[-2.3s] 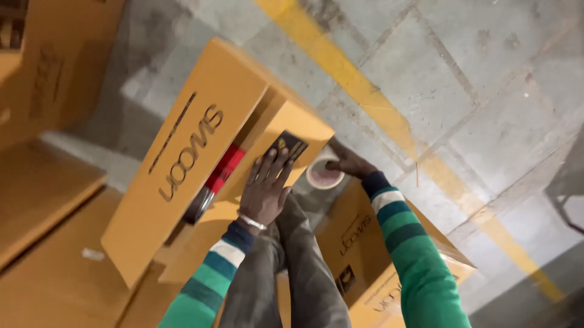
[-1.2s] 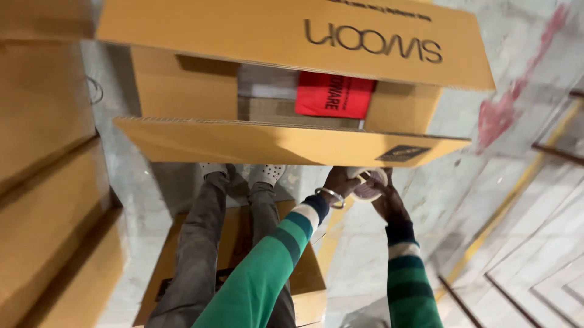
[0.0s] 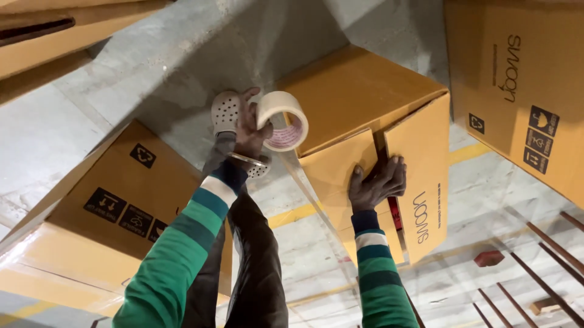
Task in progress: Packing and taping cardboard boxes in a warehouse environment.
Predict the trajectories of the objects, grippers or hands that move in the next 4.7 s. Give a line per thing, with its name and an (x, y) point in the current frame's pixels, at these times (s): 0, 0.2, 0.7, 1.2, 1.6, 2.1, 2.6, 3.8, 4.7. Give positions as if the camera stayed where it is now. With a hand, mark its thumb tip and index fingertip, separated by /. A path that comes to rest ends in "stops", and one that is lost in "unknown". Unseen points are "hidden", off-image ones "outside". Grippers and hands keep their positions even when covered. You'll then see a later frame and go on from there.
orange Swoon cardboard box with red hardware packet inside: (374, 146) (375, 145) (381, 148) (380, 150) (380, 152) (363, 167) (361, 174) (383, 164) (406, 178)
roll of clear packing tape: (283, 121) (294, 119) (300, 119) (305, 117) (317, 113) (303, 121) (409, 88) (441, 123) (453, 122)
left hand: (266, 131)/(256, 87) (279, 127)/(270, 84) (291, 125)/(280, 81) (293, 124)/(285, 81) (307, 119)/(299, 76) (295, 123)/(297, 76) (403, 84)/(426, 22) (441, 114)/(456, 78) (450, 124)/(430, 77)
right hand: (356, 165)/(395, 156) (357, 165)/(397, 157) (361, 167)/(401, 160) (362, 168)/(401, 160) (362, 167)/(401, 159) (351, 167)/(387, 152) (339, 176)/(379, 155) (340, 176)/(376, 156) (452, 134)/(481, 120)

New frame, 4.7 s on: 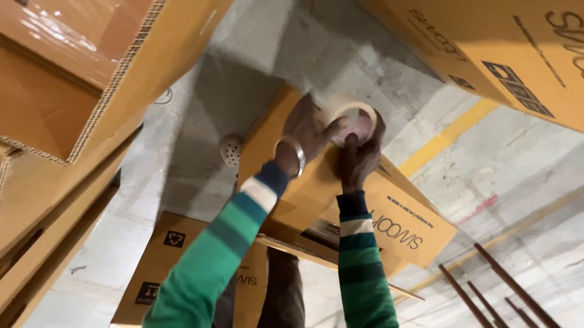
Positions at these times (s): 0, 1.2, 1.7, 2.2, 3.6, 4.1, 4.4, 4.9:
orange Swoon cardboard box with red hardware packet inside: (328, 196) hidden hidden (330, 192) (372, 202) stops
roll of clear packing tape: (352, 123) (423, 231) (414, 232) (410, 233) (388, 229) (351, 223) (352, 220) (423, 221)
right hand: (354, 135)/(377, 109) (428, 232)/(429, 215) (414, 234)/(419, 218) (408, 234)/(413, 220) (391, 227)/(393, 209) (364, 208)/(357, 194) (360, 209)/(355, 200) (430, 219)/(427, 213)

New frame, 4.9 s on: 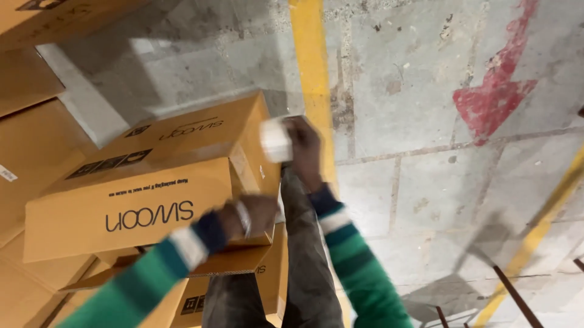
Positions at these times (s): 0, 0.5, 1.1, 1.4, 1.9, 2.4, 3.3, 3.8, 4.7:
orange Swoon cardboard box with red hardware packet inside: (164, 191) (147, 193) (191, 187) (203, 173) (187, 132) (167, 127) (183, 118) (169, 165) (150, 173)
roll of clear packing tape: (277, 140) (257, 175) (310, 230) (277, 228) (285, 220) (179, 252) (199, 233) (227, 264) (196, 189)
left hand: (270, 221)/(268, 220) (228, 148)/(225, 133) (91, 159)/(87, 162) (83, 157)/(77, 167) (26, 187)/(53, 181) (60, 257)/(106, 219) (91, 264)/(57, 245) (126, 206)/(111, 177) (97, 217)/(68, 191)
right hand: (284, 130)/(281, 123) (263, 162)/(264, 161) (316, 221)/(313, 219) (278, 245)/(289, 229) (289, 228)/(306, 218) (198, 246)/(195, 238) (205, 245)/(222, 226) (224, 271)/(231, 260) (181, 213)/(169, 202)

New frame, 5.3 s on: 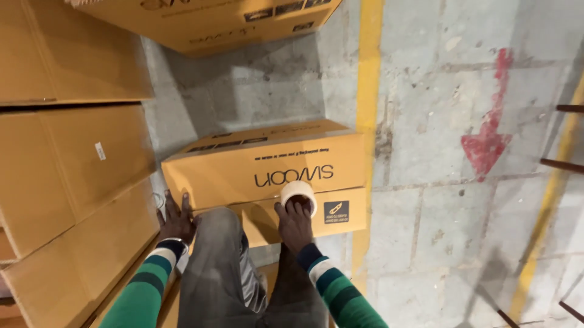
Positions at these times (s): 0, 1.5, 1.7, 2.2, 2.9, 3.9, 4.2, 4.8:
orange Swoon cardboard box with red hardware packet inside: (269, 182) (265, 164) (265, 164) (265, 164) (265, 164) (266, 177) (269, 177) (295, 171)
roll of clear packing tape: (297, 199) (281, 194) (279, 193) (280, 188) (276, 201) (266, 192) (273, 183) (311, 231)
left hand: (202, 212)/(185, 190) (278, 151)/(270, 152) (279, 150)/(272, 152) (277, 149)/(272, 151) (284, 152)/(282, 148) (254, 218)/(243, 196) (254, 213)/(250, 195) (276, 185)/(271, 163)
right hand: (283, 219)/(278, 206) (274, 198)/(288, 177) (271, 197)/(285, 176) (272, 190)/(285, 173) (275, 217)/(291, 196) (266, 208)/(275, 188) (274, 198)/(277, 188) (306, 223)/(316, 219)

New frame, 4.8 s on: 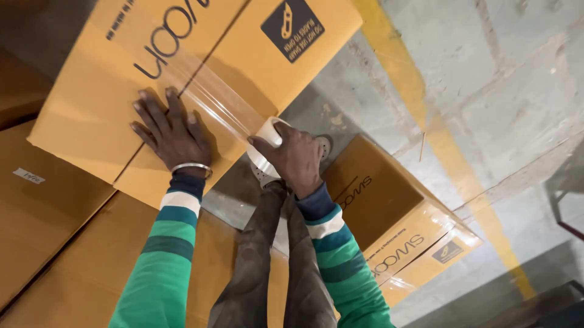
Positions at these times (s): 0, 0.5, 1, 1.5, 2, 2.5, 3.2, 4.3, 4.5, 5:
orange Swoon cardboard box with red hardware packet inside: (187, 77) (201, 78) (203, 70) (209, 67) (209, 67) (209, 67) (191, 61) (191, 128) stops
roll of clear packing tape: (270, 146) (279, 142) (284, 139) (280, 126) (292, 106) (295, 114) (268, 110) (198, 210) (148, 231) (91, 243)
left hand: (191, 113)/(168, 88) (194, 112)/(168, 87) (194, 110)/(160, 87) (274, 140)/(276, 116) (276, 106)/(270, 92) (274, 112)/(267, 110) (230, 100)/(212, 68) (201, 208)/(188, 187) (146, 220)/(141, 213) (132, 223)/(142, 216)
right hand: (251, 140)/(272, 124) (262, 136)/(283, 132) (278, 144)/(284, 121) (271, 122)/(280, 106) (273, 115)/(287, 94) (276, 120)/(279, 110) (281, 101)/(278, 99) (189, 200)/(185, 191) (120, 248)/(106, 211) (92, 251)/(87, 240)

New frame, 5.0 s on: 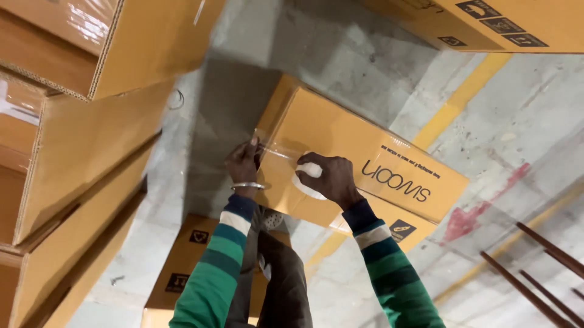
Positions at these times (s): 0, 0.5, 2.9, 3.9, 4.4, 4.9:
orange Swoon cardboard box with red hardware packet inside: (351, 164) (351, 164) hidden (445, 197) (450, 188) (450, 188)
roll of clear packing tape: (311, 179) (309, 181) (429, 214) (411, 221) (415, 210) (417, 206)
left hand: (253, 142)/(257, 143) (256, 146)/(235, 141) unknown
right hand: (297, 176)/(300, 165) (296, 176)/(300, 167) (418, 225)/(419, 204) (410, 226)/(407, 206) (405, 216)/(409, 194) (406, 214)/(404, 209)

